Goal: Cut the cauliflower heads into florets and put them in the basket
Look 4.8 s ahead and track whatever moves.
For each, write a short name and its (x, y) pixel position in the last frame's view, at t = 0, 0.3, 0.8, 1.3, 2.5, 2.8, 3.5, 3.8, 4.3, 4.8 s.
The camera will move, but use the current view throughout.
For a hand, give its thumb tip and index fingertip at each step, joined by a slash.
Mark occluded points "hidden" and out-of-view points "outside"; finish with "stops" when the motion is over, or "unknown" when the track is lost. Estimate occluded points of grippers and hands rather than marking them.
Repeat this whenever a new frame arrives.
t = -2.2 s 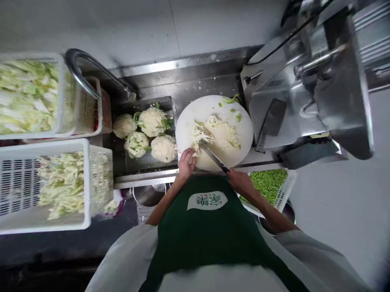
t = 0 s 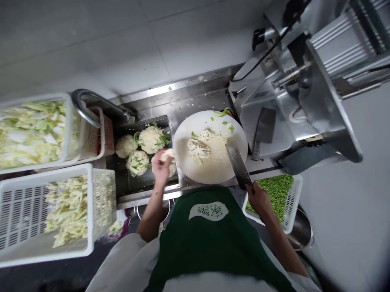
steel cleaver with black handle: (238, 165) (218, 176) (208, 174) (204, 168) (189, 156) (187, 154) (190, 152) (189, 153) (218, 147) (211, 160)
cauliflower chunk: (208, 135) (208, 135) (194, 136) (178, 134) (187, 157) (187, 159) (191, 157) (191, 158) hidden hidden
branching cauliflower chunk: (199, 149) (199, 149) (199, 149) (199, 149) (199, 149) (199, 149) (199, 149) (199, 149) (188, 142) (188, 151)
right hand: (248, 187)/(247, 190) (237, 191)/(239, 194) (226, 189)/(227, 189) (220, 181)/(222, 182) (203, 172)/(205, 172) (200, 167)/(201, 167) (205, 169)/(208, 170) (204, 168)/(205, 167) (227, 167)/(229, 169) (224, 177)/(227, 179)

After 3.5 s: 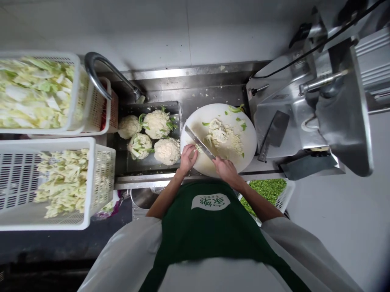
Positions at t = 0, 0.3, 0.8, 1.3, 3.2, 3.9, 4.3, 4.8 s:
steel cleaver with black handle: (200, 143) (198, 143) (229, 142) (219, 154) (207, 154) (221, 152) stops
branching cauliflower chunk: (218, 130) (218, 130) (213, 130) (208, 139) hidden hidden hidden hidden
small cauliflower piece: hidden hidden hidden hidden (216, 130) (216, 124) (215, 124) (201, 142)
left hand: (197, 151)/(197, 149) (198, 151)/(199, 150) (209, 140)/(208, 136) (203, 140)/(200, 138) unknown
right hand: (214, 161)/(215, 163) (212, 161)/(212, 160) (236, 163)/(237, 165) (231, 172)/(232, 175) (217, 167)/(219, 169) (228, 169)/(229, 171) stops

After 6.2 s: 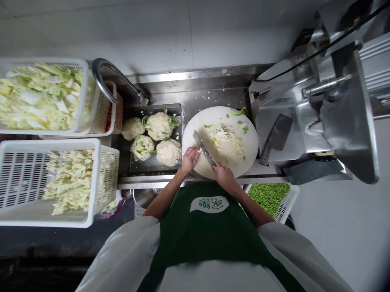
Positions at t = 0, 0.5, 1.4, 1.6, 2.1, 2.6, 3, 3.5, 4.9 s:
steel cleaver with black handle: (205, 150) (245, 147) (244, 151) (242, 149) (236, 143) (228, 144) (220, 136) (204, 133) (209, 133)
small cauliflower piece: (199, 151) (204, 143) (134, 152) hidden hidden hidden hidden hidden hidden
handful of chopped cauliflower florets: hidden (221, 134) (221, 134) (221, 134) (213, 148) (212, 151) (209, 148) (201, 148) (210, 148)
left hand: (200, 152)/(201, 151) (206, 148)/(208, 144) (139, 147)/(140, 145) (211, 135)/(215, 132) (213, 148)/(216, 146) (216, 148)/(216, 150) (213, 146)/(213, 148) (202, 150)/(201, 145) (212, 150)/(213, 147)
right hand: (214, 167)/(214, 169) (245, 171)/(245, 173) (243, 170)/(244, 177) unknown

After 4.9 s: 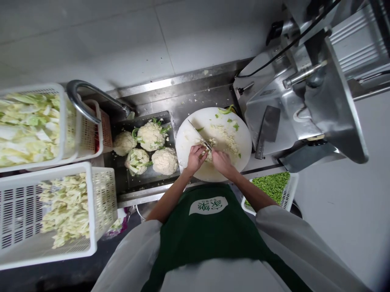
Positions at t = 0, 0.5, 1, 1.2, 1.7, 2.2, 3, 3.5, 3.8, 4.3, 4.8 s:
steel cleaver with black handle: (201, 136) (232, 131) (221, 130) (218, 128) (229, 128) (247, 144) (250, 129) (221, 125) (219, 139) (222, 144) (246, 161)
handful of chopped cauliflower florets: (205, 149) (209, 151) (212, 153) (211, 151) (211, 149) (214, 145) (198, 134) (106, 175) hidden hidden hidden
pile of cauliflower crumbs and leaf scraps: hidden hidden hidden hidden hidden hidden (226, 142) (214, 143) (210, 148) (206, 147) (216, 149)
left hand: (207, 152)/(208, 149) (214, 144)/(215, 142) (215, 145)/(214, 145) (215, 145)/(214, 144) (214, 159)/(213, 142) (220, 144)/(220, 141) (201, 140)/(201, 133) (101, 166)/(95, 168) unknown
right hand: (215, 154)/(213, 151) (236, 150)/(236, 151) (225, 148)/(224, 149) (220, 149)/(221, 149) (232, 151)/(232, 152) (247, 164)/(245, 167) (254, 149)/(255, 148) (240, 142)/(238, 140) (238, 153)/(237, 151) (232, 166)/(232, 163) (247, 174)/(251, 180)

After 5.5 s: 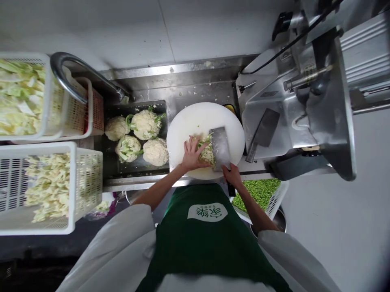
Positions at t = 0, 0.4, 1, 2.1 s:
steel cleaver with black handle: (221, 150) (210, 149) hidden (74, 209)
pile of cauliflower crumbs and leaf scraps: (207, 148) (203, 143) (150, 177) (72, 209)
left hand: (209, 163)/(206, 142) (213, 153)/(207, 141) (164, 184)/(155, 172) (77, 209)/(76, 207)
right hand: (222, 166)/(223, 168) (209, 166)/(209, 166) unknown

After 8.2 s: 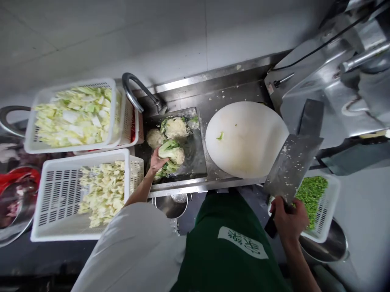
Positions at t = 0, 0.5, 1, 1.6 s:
steel cleaver with black handle: (291, 169) (292, 142) (275, 143) (272, 140)
whole cauliflower head: (172, 153) (169, 144) (190, 138) (225, 142)
left hand: (170, 157)/(163, 148) (170, 147)/(167, 143) (188, 140)/(173, 131) (223, 144)/(214, 124)
right hand: (276, 193)/(282, 201) (294, 169)/(294, 169) (285, 160)/(282, 160) (282, 158)/(279, 157)

